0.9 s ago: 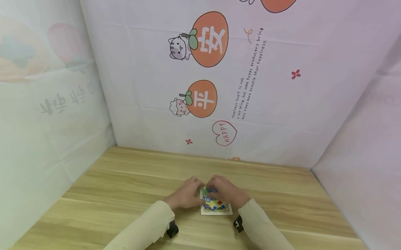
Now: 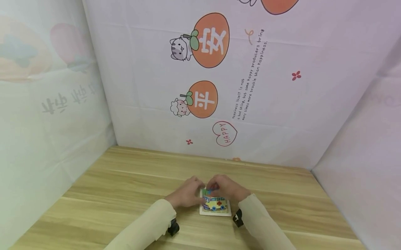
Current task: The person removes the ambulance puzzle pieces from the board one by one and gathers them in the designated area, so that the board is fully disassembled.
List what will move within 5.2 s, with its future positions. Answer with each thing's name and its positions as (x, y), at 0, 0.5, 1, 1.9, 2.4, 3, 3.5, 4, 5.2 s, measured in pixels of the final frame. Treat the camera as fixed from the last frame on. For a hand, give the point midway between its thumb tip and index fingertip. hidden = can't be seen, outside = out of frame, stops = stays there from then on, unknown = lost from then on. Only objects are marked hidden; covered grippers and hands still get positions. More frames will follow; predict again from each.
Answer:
green corner puzzle piece: (206, 192) (206, 192) (206, 192) (205, 191) (210, 187) (236, 180) (242, 181) (242, 181) hidden
right hand: (212, 193) (212, 194) (212, 193) (210, 188) (217, 183) (242, 177) (248, 178) (248, 179) (223, 187)

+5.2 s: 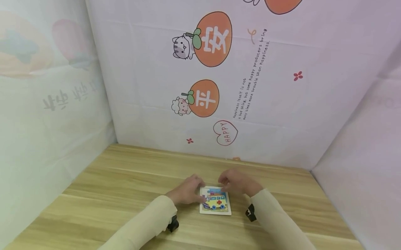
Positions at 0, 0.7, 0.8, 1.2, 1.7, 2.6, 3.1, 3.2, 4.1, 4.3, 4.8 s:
blue and red edge puzzle piece: (214, 191) (214, 191) (214, 191) (214, 191) (214, 191) (213, 191) (215, 189) (216, 189) (248, 185) (254, 182) (261, 182)
right hand: (224, 187) (220, 194) (220, 194) (221, 193) (222, 192) (221, 189) (221, 186) (222, 185) (254, 182) (260, 180) (267, 181)

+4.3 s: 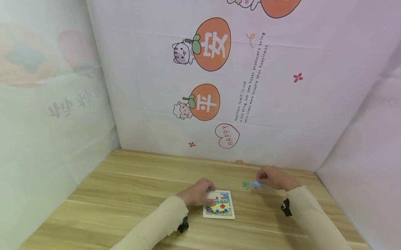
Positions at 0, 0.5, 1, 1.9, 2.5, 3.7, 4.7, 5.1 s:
blue corner puzzle piece: (225, 196) (225, 196) (225, 196) (225, 196) (225, 195) (225, 196) (234, 190) (262, 183)
right hand: (262, 183) (270, 183) (268, 184) (234, 193) (229, 197) (230, 198) (239, 188) (264, 180)

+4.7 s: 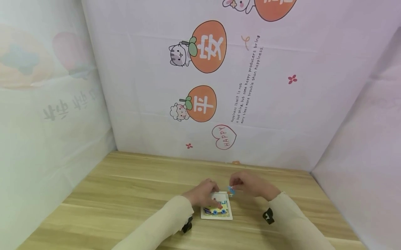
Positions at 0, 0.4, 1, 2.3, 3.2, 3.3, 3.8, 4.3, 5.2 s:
blue corner puzzle piece: (231, 190) (259, 183) (277, 184) hidden (276, 189) stops
ambulance windshield puzzle piece: hidden hidden hidden (208, 202) (208, 202) (208, 202) (208, 202) (208, 202) (220, 196)
left hand: (224, 200) (224, 199) (224, 199) (219, 193) (212, 203) stops
right hand: (235, 188) (260, 180) (281, 181) (248, 181) (215, 204) (215, 205) (214, 205) (214, 204) (224, 194)

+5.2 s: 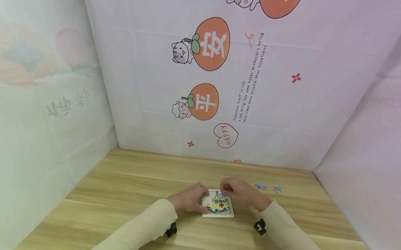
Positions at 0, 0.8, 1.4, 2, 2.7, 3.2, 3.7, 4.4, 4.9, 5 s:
ambulance windshield puzzle piece: (221, 195) (249, 196) (248, 197) hidden hidden hidden hidden (248, 197) stops
yellow center puzzle piece with blue windows: (216, 201) (216, 201) (216, 201) (216, 201) (216, 201) (216, 201) (216, 201) (231, 196) (258, 192) (261, 191)
right hand: (226, 193) (255, 194) (252, 194) (234, 194) (221, 198) (222, 199) (221, 198) (236, 189) (263, 186) (265, 185)

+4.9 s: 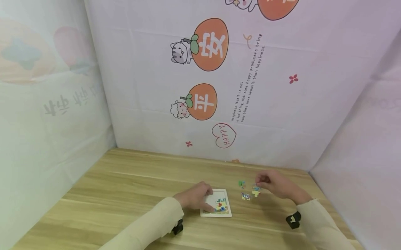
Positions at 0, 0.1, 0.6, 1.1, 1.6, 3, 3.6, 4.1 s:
yellow center puzzle piece with blue windows: (256, 191) (259, 190) (262, 195) stops
right hand: (260, 186) (263, 185) (266, 189) (263, 192) (262, 190) (225, 200) (227, 201) (225, 198)

